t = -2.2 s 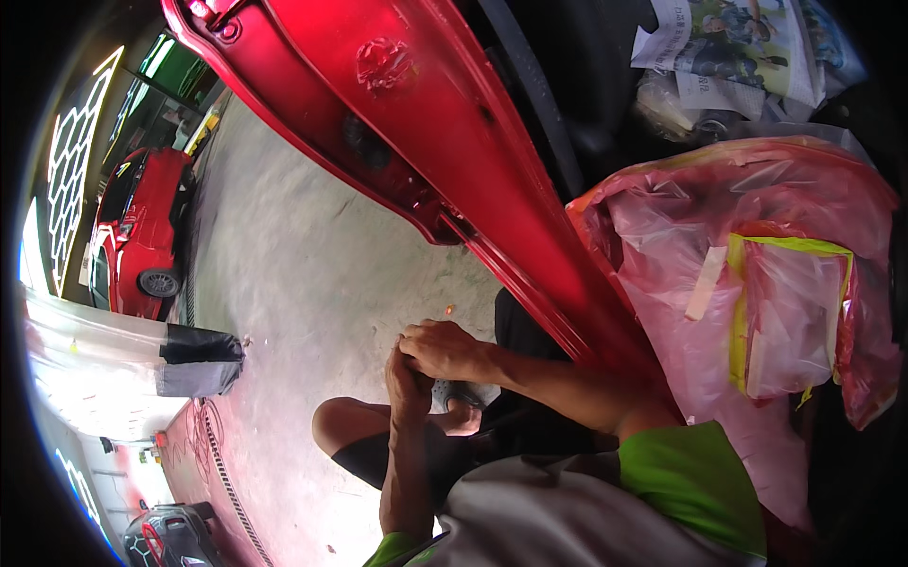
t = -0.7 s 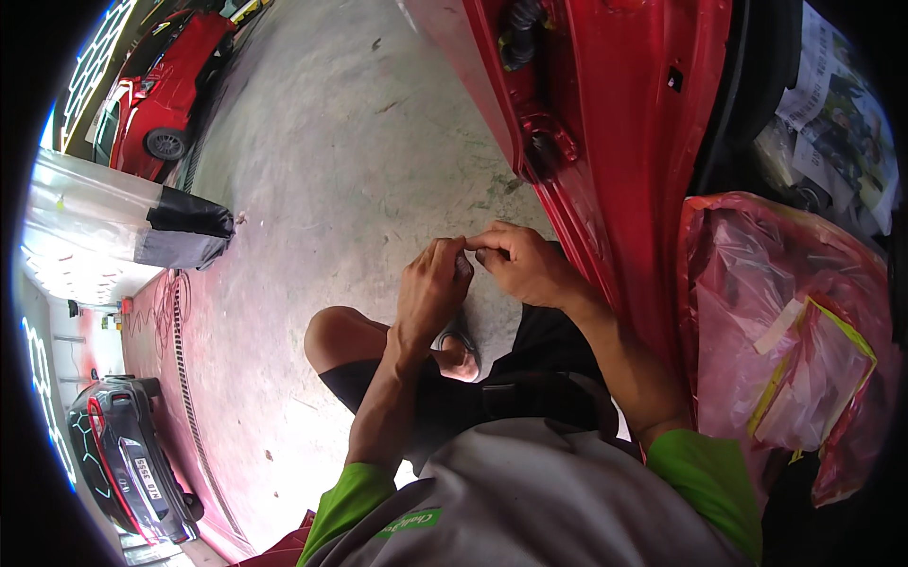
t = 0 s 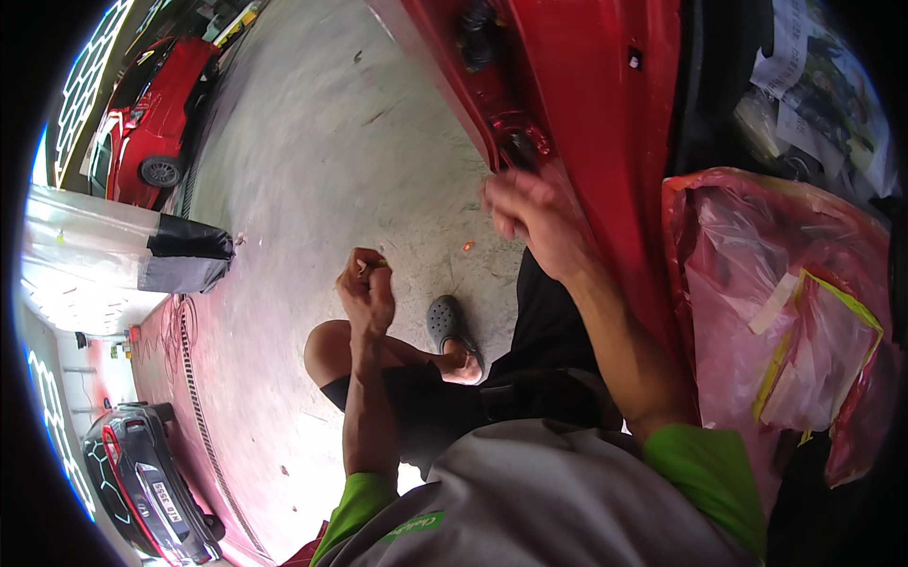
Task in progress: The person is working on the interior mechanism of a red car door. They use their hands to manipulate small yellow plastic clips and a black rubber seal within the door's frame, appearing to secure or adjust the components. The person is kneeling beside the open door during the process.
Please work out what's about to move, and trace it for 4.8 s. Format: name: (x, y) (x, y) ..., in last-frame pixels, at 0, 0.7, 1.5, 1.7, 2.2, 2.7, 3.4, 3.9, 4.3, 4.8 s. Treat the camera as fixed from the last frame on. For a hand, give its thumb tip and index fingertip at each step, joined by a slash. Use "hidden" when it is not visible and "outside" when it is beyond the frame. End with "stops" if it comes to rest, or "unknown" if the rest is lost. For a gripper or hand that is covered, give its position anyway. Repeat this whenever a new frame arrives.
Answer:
crumpled wad of yellow masking tape scraps: (363, 269) (390, 262) (401, 269) (401, 270) (397, 275) (404, 286) (407, 285) (404, 291) (409, 291) (413, 287)
left hand: (378, 265)/(382, 264) (397, 258)/(403, 268) (405, 265)/(409, 275) (404, 267)/(408, 276) (402, 272)/(404, 266) (411, 279)/(419, 280) (414, 279)/(423, 281) (410, 287)/(419, 288) (414, 287)/(423, 288) (419, 286)/(426, 288)
right hand: (490, 193)/(479, 200) (472, 74)/(474, 76) (483, 94)/(470, 82) (485, 92)/(471, 80) (486, 93)/(477, 81) (480, 99)/(473, 86) (479, 90)/(459, 90) (475, 83)/(463, 86) (476, 87)/(452, 101) (482, 90)/(467, 91)

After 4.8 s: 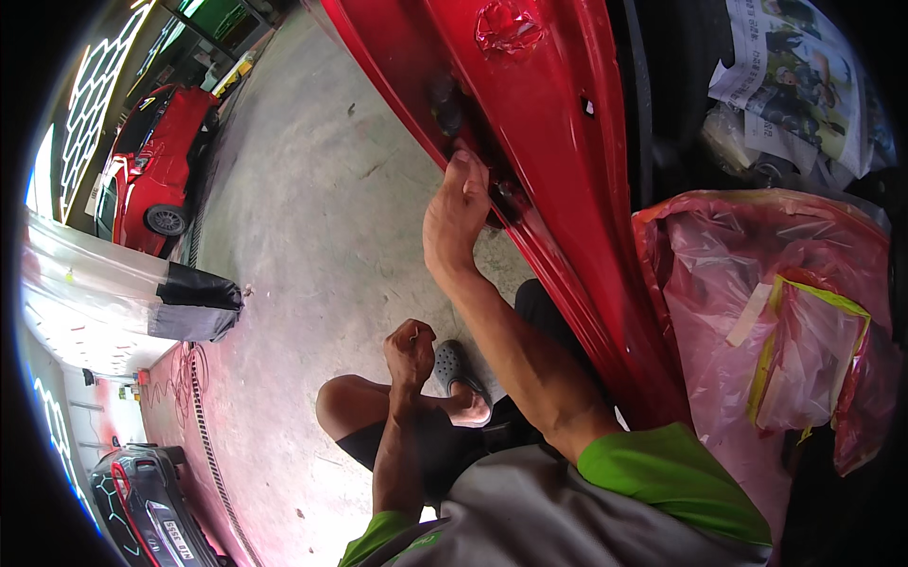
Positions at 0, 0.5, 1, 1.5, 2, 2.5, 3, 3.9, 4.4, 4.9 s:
crumpled wad of yellow masking tape scraps: (414, 335) (416, 337) (416, 337) (417, 339) (410, 349) (422, 333) (436, 314) (428, 319) (428, 323) (428, 315)
left hand: (421, 333)/(427, 335) (423, 334)/(430, 337) (423, 333)/(430, 337) (424, 336)/(430, 338) (417, 345)/(424, 348) (407, 349)/(416, 348) (438, 314)/(442, 312) (433, 317)/(433, 317) (430, 321)/(431, 322) (430, 314)/(432, 314)

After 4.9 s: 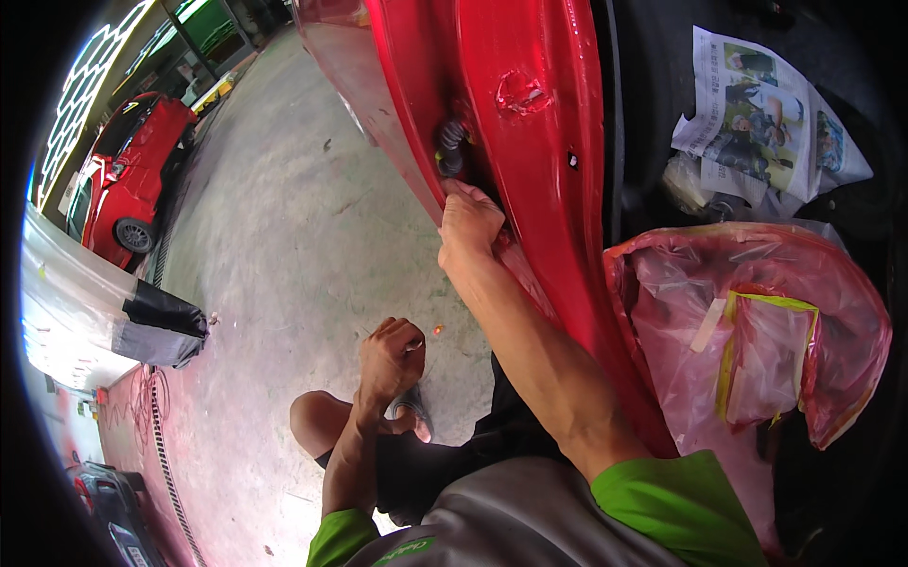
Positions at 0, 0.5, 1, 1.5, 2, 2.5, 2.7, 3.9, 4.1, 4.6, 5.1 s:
crumpled wad of yellow masking tape scraps: (413, 346) (412, 349) (410, 352) (408, 353) (408, 352) (408, 353) (409, 353) (383, 322) (410, 259) (465, 203) hidden
left hand: (414, 345)/(417, 345) (413, 348)/(415, 348) (412, 351)/(415, 350) (410, 353)/(414, 353) (409, 352)/(411, 352) (409, 353)/(412, 352) (410, 353)/(413, 352) (402, 324)/(409, 299) (424, 259)/(424, 208) (453, 206)/(453, 167) (444, 262)/(434, 234)
right hand: (443, 179)/(446, 181) (447, 173)/(446, 178) (445, 174)/(440, 175) (447, 183)/(447, 182) (445, 178)/(444, 177) (449, 178)/(447, 178) (451, 183)/(449, 181) (449, 173)/(447, 178) (459, 175)/(456, 177) (468, 184)/(457, 178) (445, 247)/(445, 249)

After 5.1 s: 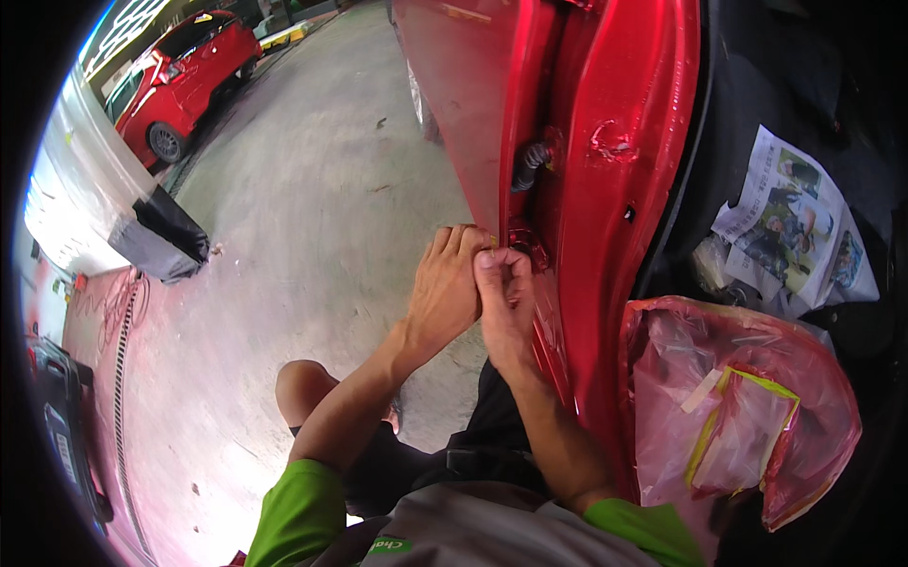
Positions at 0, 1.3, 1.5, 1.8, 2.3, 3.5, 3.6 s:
crumpled wad of yellow masking tape scraps: hidden (506, 330) (524, 329) (555, 327) (651, 278) (619, 293) (620, 293)
small piece of yellow tape: hidden hidden (512, 323) (510, 310) (562, 237) (560, 184) (561, 182)
left hand: (485, 268)/(484, 239) (496, 347)/(490, 281) (500, 332)/(481, 283) (502, 315)/(474, 275) (555, 243)/(553, 226) (558, 190)/(544, 164) (555, 186)/(542, 160)
right hand: (493, 254)/(489, 256) (509, 302)/(504, 324) (525, 302)/(526, 318) (524, 321)/(528, 306) (642, 257)/(640, 252) (617, 264)/(618, 254) (617, 264)/(617, 254)

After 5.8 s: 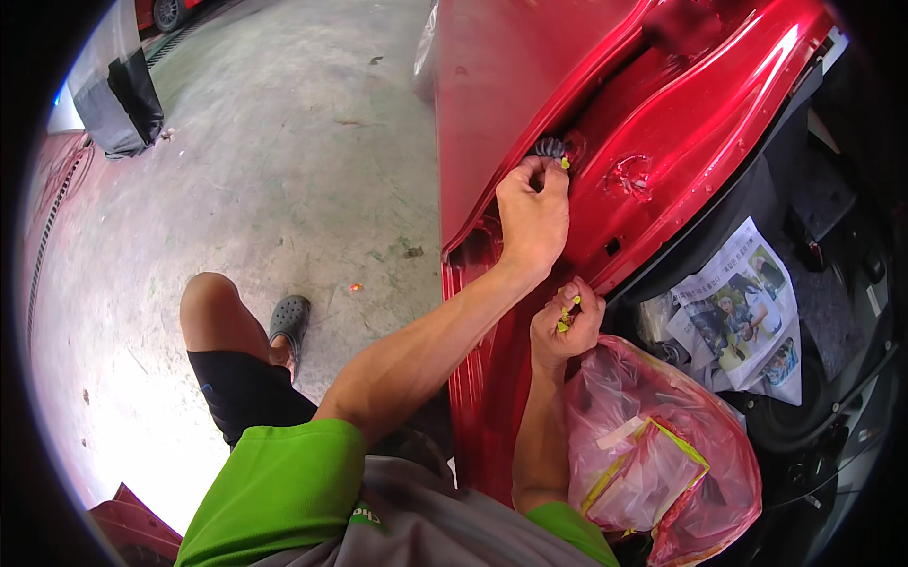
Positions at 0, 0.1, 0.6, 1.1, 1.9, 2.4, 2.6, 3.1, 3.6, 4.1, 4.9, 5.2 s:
crumpled wad of yellow masking tape scraps: (567, 315) (568, 315) (571, 314) (574, 314) (571, 314) (571, 317) (572, 315) (569, 318) (571, 305) (578, 313) (586, 312) (575, 312)
small piece of yellow tape: (565, 163) (566, 163) (560, 172) (566, 165) (567, 175) (571, 169) (569, 168) (558, 180) (557, 262) hidden hidden hidden
left hand: (559, 164)/(565, 174) (559, 165)/(565, 175) (553, 170)/(555, 164) (559, 162)/(562, 163) (558, 168)/(563, 166) (562, 167)/(564, 169) (563, 166)/(565, 170) (548, 183)/(545, 183) (548, 254)/(551, 247) (559, 285)/(566, 282) (553, 246)/(557, 230) (562, 180)/(558, 163)
right hand: (575, 292)/(580, 277) (574, 292)/(579, 277) (576, 290)/(579, 277) (578, 286)/(583, 279) (575, 291)/(580, 277) (575, 292)/(581, 279) (576, 292)/(581, 279) (573, 296)/(581, 280) (571, 283)/(585, 265) (568, 284)/(570, 275) (587, 284)/(597, 271) (583, 287)/(587, 272)

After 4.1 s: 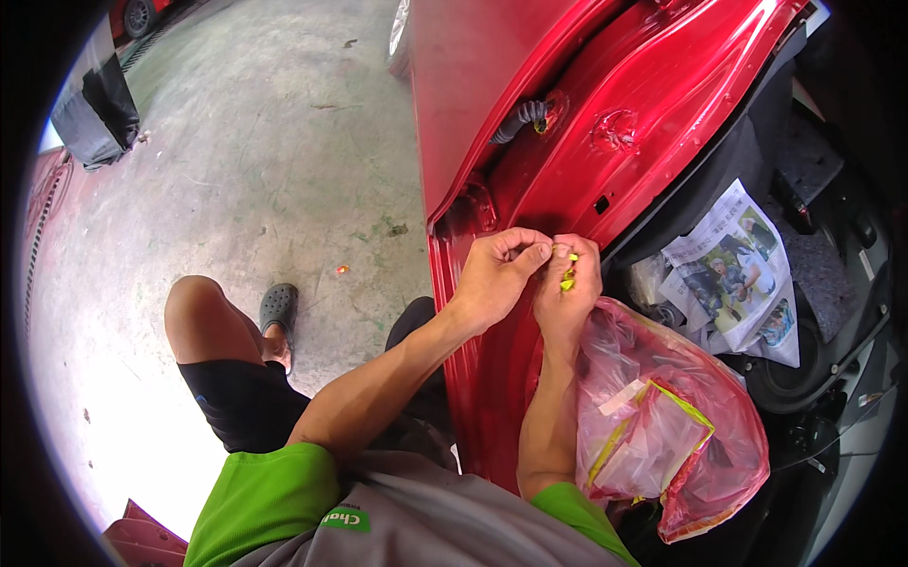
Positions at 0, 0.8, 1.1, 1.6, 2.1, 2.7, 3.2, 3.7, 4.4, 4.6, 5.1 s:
small red-painted tape scrap: hidden hidden hidden hidden hidden hidden (553, 110) (558, 98) (550, 173) (547, 194) (571, 225)
left hand: (548, 247)/(555, 245) (538, 207)/(542, 191) (544, 140)/(538, 124) (543, 135)/(541, 131) (546, 131)/(547, 134) (546, 122)/(548, 126) (553, 122)/(555, 122) (560, 110)/(555, 114) (567, 83)/(574, 84) (533, 194)/(533, 201) (565, 233)/(563, 223)
right hand: (557, 246)/(558, 237) (576, 246)/(585, 231) (572, 250)/(576, 233) (568, 249)/(573, 234) (568, 249)/(573, 231) (568, 247)/(572, 228) (567, 249)/(571, 228) (564, 244)/(569, 229) (557, 243)/(565, 231) (559, 244)/(567, 222) (575, 251)/(577, 214)

